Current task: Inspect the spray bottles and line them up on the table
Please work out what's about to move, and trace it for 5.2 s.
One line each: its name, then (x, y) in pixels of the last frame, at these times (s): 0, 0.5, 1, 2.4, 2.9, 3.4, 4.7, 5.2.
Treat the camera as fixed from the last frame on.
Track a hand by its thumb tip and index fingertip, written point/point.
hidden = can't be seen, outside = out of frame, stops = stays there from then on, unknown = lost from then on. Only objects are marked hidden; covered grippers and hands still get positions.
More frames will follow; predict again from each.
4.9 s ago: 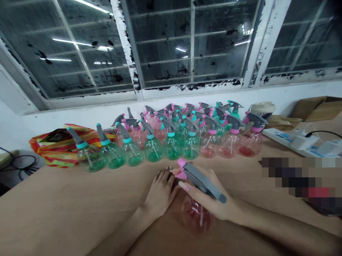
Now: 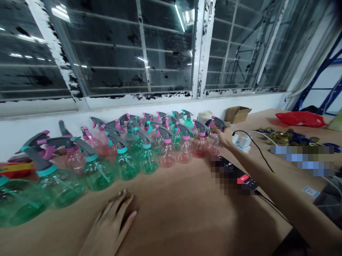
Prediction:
pink spray bottle: (214, 140) (212, 142) (214, 148) stops
green spray bottle: (16, 199) (16, 199) (16, 199) hidden hidden (108, 216) (157, 200) (154, 207)
left hand: (126, 218)/(133, 202) (130, 215)/(133, 200) (117, 232)/(120, 218) unknown
right hand: (215, 127)/(216, 124) (214, 133)/(222, 124) (162, 225)/(158, 202) (151, 219)/(156, 189) unknown

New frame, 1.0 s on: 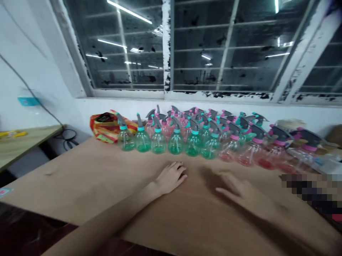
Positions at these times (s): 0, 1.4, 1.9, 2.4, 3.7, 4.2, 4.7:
green spray bottle: (126, 137) hidden hidden (188, 162) (221, 170) (223, 172) (223, 172)
right hand: (222, 189)/(218, 174) (208, 183)/(211, 167) (176, 247)/(162, 212) (205, 224)/(197, 224) (216, 160)/(206, 145) (213, 160)/(207, 148) (214, 155)/(212, 155)

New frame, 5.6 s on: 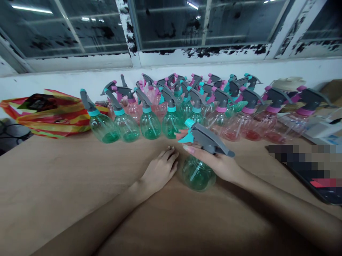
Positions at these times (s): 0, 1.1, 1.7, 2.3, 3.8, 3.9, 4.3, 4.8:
green spray bottle: (199, 164) (199, 169) (200, 170) (200, 171) (202, 172) (200, 172) (194, 175) (117, 158)
left hand: (176, 163)/(180, 157) (177, 163)/(179, 156) (175, 161)/(177, 154) (175, 162)/(178, 155) (176, 158)/(179, 154) (175, 158)/(180, 155) (204, 200)/(189, 159) unknown
right hand: (187, 150)/(180, 139) (187, 156)/(179, 141) (187, 157)/(180, 144) (187, 156)/(180, 146) (184, 156)/(180, 143) (184, 156)/(179, 142) (182, 158)/(190, 159) (103, 170)/(110, 142)

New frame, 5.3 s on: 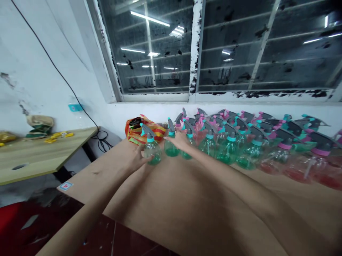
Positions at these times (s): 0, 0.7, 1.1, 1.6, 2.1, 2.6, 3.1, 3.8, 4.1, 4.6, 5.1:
green spray bottle: (152, 149) (157, 142) (157, 139) stops
green spray bottle: (172, 142) (180, 170) (238, 192) (304, 219) (321, 216) (296, 198) (296, 199) (297, 199) (297, 199) (298, 200) (301, 199)
left hand: (153, 156)/(148, 146) (157, 147)/(152, 137) (186, 174)/(183, 161) outside/(292, 201) (275, 206)/(270, 190) (248, 194)/(247, 181) (248, 195)/(247, 183) (250, 195)/(250, 180) (251, 195)/(252, 180) (251, 195)/(251, 181) (250, 196)/(249, 180)
right hand: (166, 137)/(172, 132) (175, 168)/(180, 158) (239, 190)/(235, 172) (316, 203)/(300, 175) (317, 188)/(301, 177) (292, 178)/(281, 168) (291, 177)/(278, 166) (292, 177)/(284, 173) (292, 177)/(280, 170) (290, 178)/(277, 165) (294, 176)/(285, 168)

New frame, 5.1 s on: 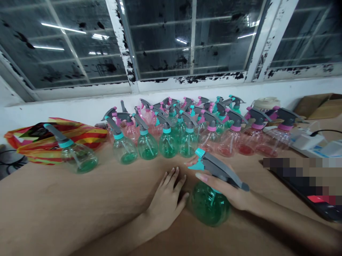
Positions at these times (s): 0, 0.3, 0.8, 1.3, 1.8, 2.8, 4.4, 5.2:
green spray bottle: (211, 196) (211, 196) (210, 196) (209, 195) (210, 195) (191, 199) (106, 163) (106, 154)
left hand: (185, 195)/(186, 177) (186, 194)/(185, 176) (186, 194)/(187, 177) (186, 194)/(187, 178) (185, 195)/(186, 178) (199, 227)/(185, 179) (98, 172)/(90, 158) (99, 161)/(92, 149)
right hand: (199, 177)/(192, 169) (200, 178)/(190, 162) (200, 176)/(196, 175) (198, 177)/(191, 164) (198, 173)/(197, 171) (176, 187)/(171, 168) (135, 234)/(137, 206) unknown

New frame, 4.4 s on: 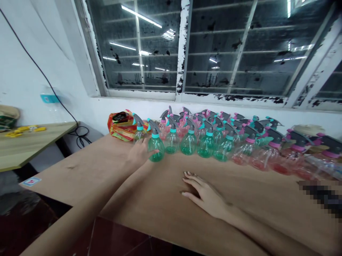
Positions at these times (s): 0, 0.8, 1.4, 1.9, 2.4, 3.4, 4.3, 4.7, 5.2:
green spray bottle: (156, 146) (155, 140) (156, 139) stops
green spray bottle: (172, 139) (172, 139) (172, 139) (173, 139) (193, 164) (238, 166) (242, 167) (247, 168) (245, 168)
left hand: (157, 149)/(152, 138) (155, 142)/(150, 133) (158, 140)/(151, 133) (178, 140)/(166, 136) (200, 170)/(182, 160) (211, 170)/(210, 166) (211, 175)/(210, 167) stops

